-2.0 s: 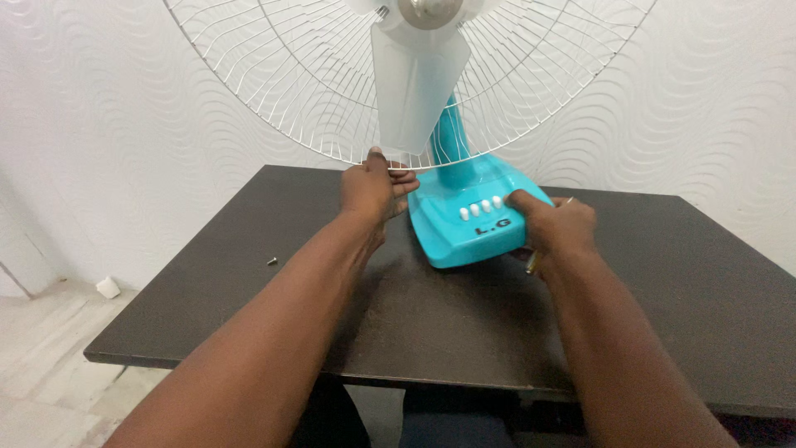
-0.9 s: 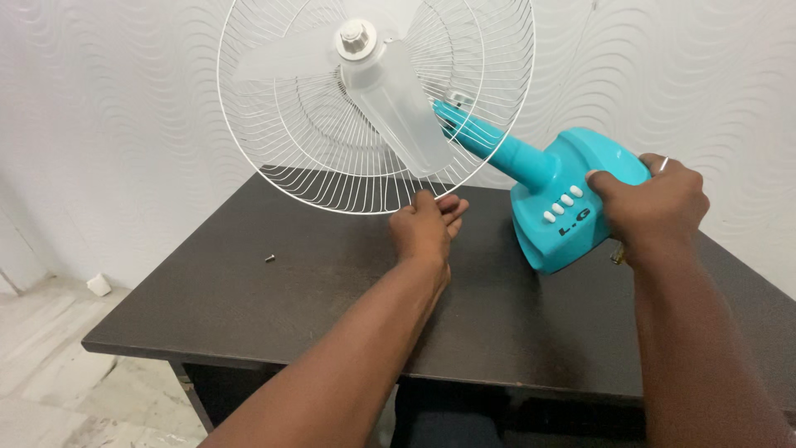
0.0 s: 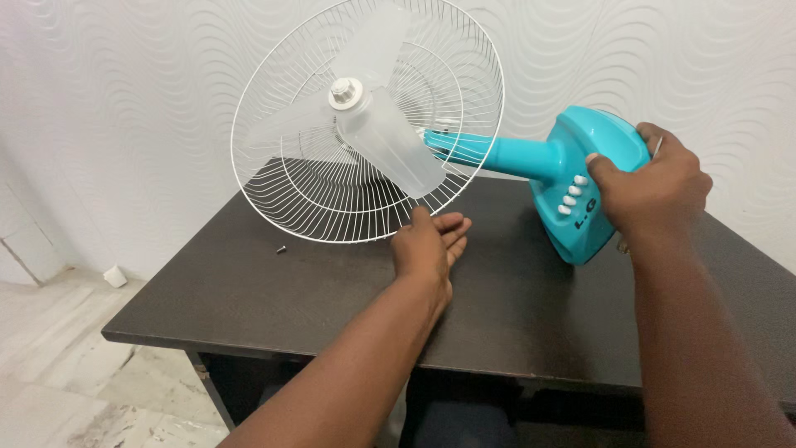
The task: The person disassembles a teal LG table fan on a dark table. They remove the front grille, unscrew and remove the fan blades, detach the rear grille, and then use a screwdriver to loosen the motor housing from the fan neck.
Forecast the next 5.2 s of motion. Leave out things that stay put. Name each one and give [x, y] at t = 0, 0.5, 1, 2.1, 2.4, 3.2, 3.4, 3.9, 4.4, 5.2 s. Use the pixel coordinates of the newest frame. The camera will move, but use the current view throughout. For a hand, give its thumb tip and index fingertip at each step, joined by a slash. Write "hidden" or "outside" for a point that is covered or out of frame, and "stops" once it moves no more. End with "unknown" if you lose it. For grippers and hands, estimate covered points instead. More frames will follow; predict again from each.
teal LG table fan with white rear grille: [479, 151] [481, 152] [485, 154] [505, 158] [504, 157] [488, 155] stops
translucent three-blade fan rotor: [353, 107] [357, 109] [359, 112] [378, 122] [377, 120] [367, 120] stops
white round blade cap nut: [345, 92] [347, 93] [350, 97] [375, 107] [373, 106] [366, 104] stops
yellow-handled screwdriver: [622, 244] [605, 272] [603, 277] [594, 292] [597, 294] [528, 253] [515, 231] [495, 249] [490, 254] [486, 252]
left hand: [419, 209]/[455, 219] [416, 215]/[427, 212] [420, 219]/[430, 215] [481, 223]/[490, 223] [523, 211]/[559, 281] [416, 234]/[398, 241] [417, 237]/[401, 241] [416, 237]/[399, 242] [415, 237]/[403, 239] [369, 115]/[347, 110]
right hand: [595, 167]/[648, 140] [575, 191]/[628, 181] [582, 192]/[625, 191] [600, 206]/[645, 210] [598, 208]/[644, 208] [542, 157]/[560, 157] [531, 133]/[540, 142] [492, 169]/[485, 170] stops

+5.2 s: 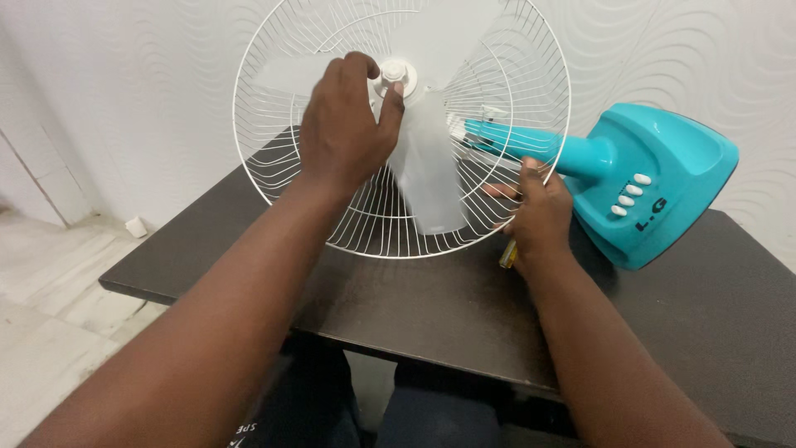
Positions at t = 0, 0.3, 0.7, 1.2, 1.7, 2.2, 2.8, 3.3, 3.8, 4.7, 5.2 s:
left hand: [397, 85]/[372, 77] [405, 85]/[374, 71] [400, 85]/[379, 70] [397, 92]/[383, 69] [399, 89]/[380, 71] [410, 82]/[375, 73] [410, 72]/[368, 86] [411, 86]/[368, 86] [410, 85]/[375, 63] [403, 86]/[375, 66] [408, 79]/[371, 71]
right hand: [528, 160]/[515, 161] [530, 163]/[516, 170] [522, 170]/[525, 152] [520, 163]/[561, 163] [463, 173]/[481, 197] [470, 173]/[488, 196] [470, 172]/[488, 202] [476, 176]/[491, 197] [472, 178]/[510, 142] [484, 176]/[513, 147] [484, 179]/[504, 152]

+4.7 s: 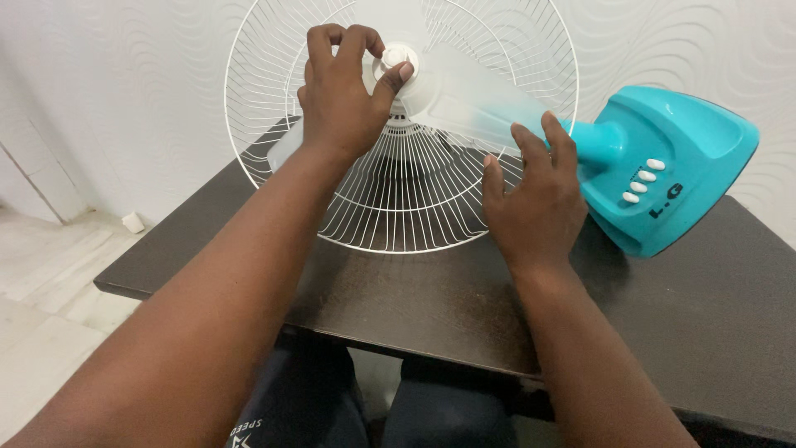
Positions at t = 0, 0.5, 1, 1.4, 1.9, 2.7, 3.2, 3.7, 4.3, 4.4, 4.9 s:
left hand: [406, 70]/[377, 49] [411, 63]/[373, 55] [417, 54]/[377, 52] [406, 60]/[384, 51] [410, 68]/[386, 48] [406, 72]/[376, 48] [407, 83]/[374, 41] [411, 111]/[376, 42] [416, 107]/[363, 50] [414, 112]/[372, 53] [434, 116]/[368, 63]
right hand: [491, 163]/[521, 132] [491, 166]/[512, 137] [490, 167]/[507, 148] [491, 167]/[507, 150] [495, 151]/[505, 152] [499, 156]/[519, 136] [505, 155]/[533, 124] [503, 155]/[530, 126] [503, 155]/[528, 127] stops

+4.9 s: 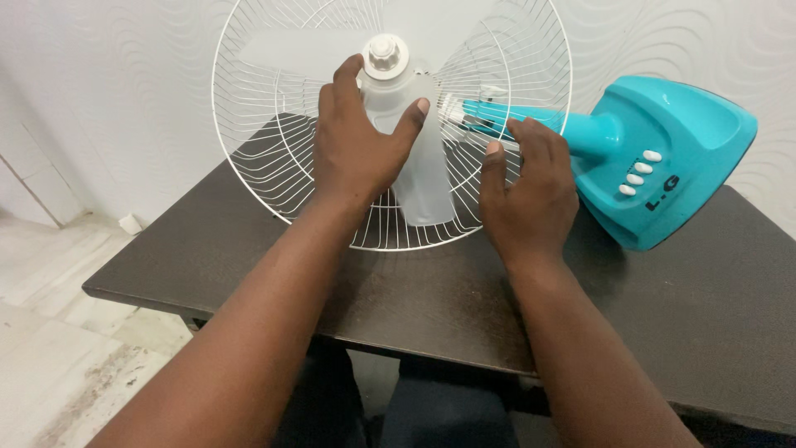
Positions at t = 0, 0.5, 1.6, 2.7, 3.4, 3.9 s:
left hand: [422, 110]/[353, 56] [390, 55]/[358, 62] [391, 74]/[367, 15] [396, 59]/[365, 43] [417, 72]/[377, 14] [395, 58]/[364, 45]

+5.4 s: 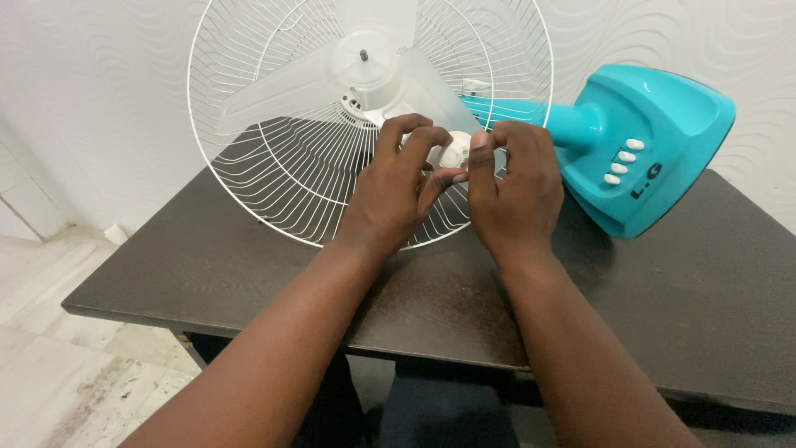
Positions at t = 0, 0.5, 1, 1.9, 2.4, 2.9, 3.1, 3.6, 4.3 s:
white round blade cap nut: [456, 151] [460, 151] [463, 155] [593, 232] [665, 258] [768, 262] [794, 271] outside outside
left hand: [463, 173]/[444, 135] [465, 176]/[445, 134] [444, 146]/[436, 187] [489, 207]/[458, 215] [494, 199]/[463, 207] [492, 207]/[467, 214] [488, 210]/[464, 215] stops
right hand: [476, 134]/[489, 141] [478, 136]/[489, 150] [484, 133]/[496, 143] [587, 223]/[614, 234] [639, 266]/[657, 264] [759, 283]/[781, 293] [790, 278]/outside outside outside

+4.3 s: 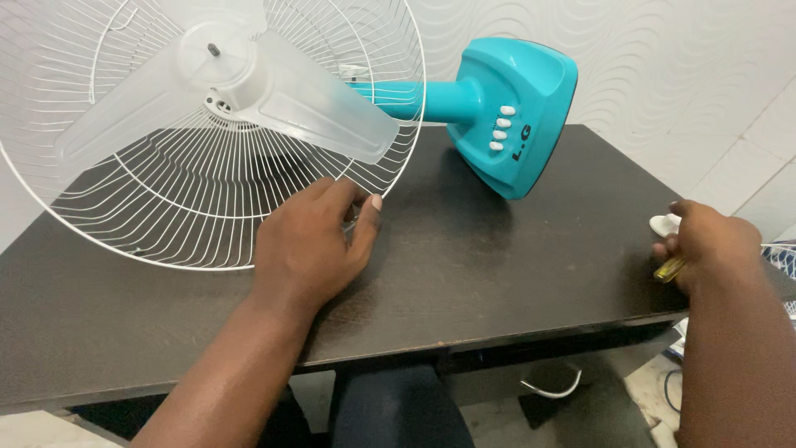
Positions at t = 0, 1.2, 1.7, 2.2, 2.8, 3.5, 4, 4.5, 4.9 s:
white round blade cap nut: [668, 225] [644, 232] stops
yellow-handled screwdriver: [672, 268] [471, 259] hidden hidden hidden hidden hidden hidden hidden
left hand: [376, 200]/[359, 206] [367, 199]/[352, 207] [309, 164]/[318, 183] [274, 139]/[292, 149] [202, 50]/[226, 59] [212, 42]/[221, 52] [214, 52]/[243, 87] [217, 60]/[233, 63] [210, 52]/[226, 55]
right hand: [684, 211]/[682, 224] [462, 154]/[470, 178] [354, 92]/[373, 82] [352, 115]/[377, 138] [347, 126]/[369, 141] [346, 129]/[371, 147] stops

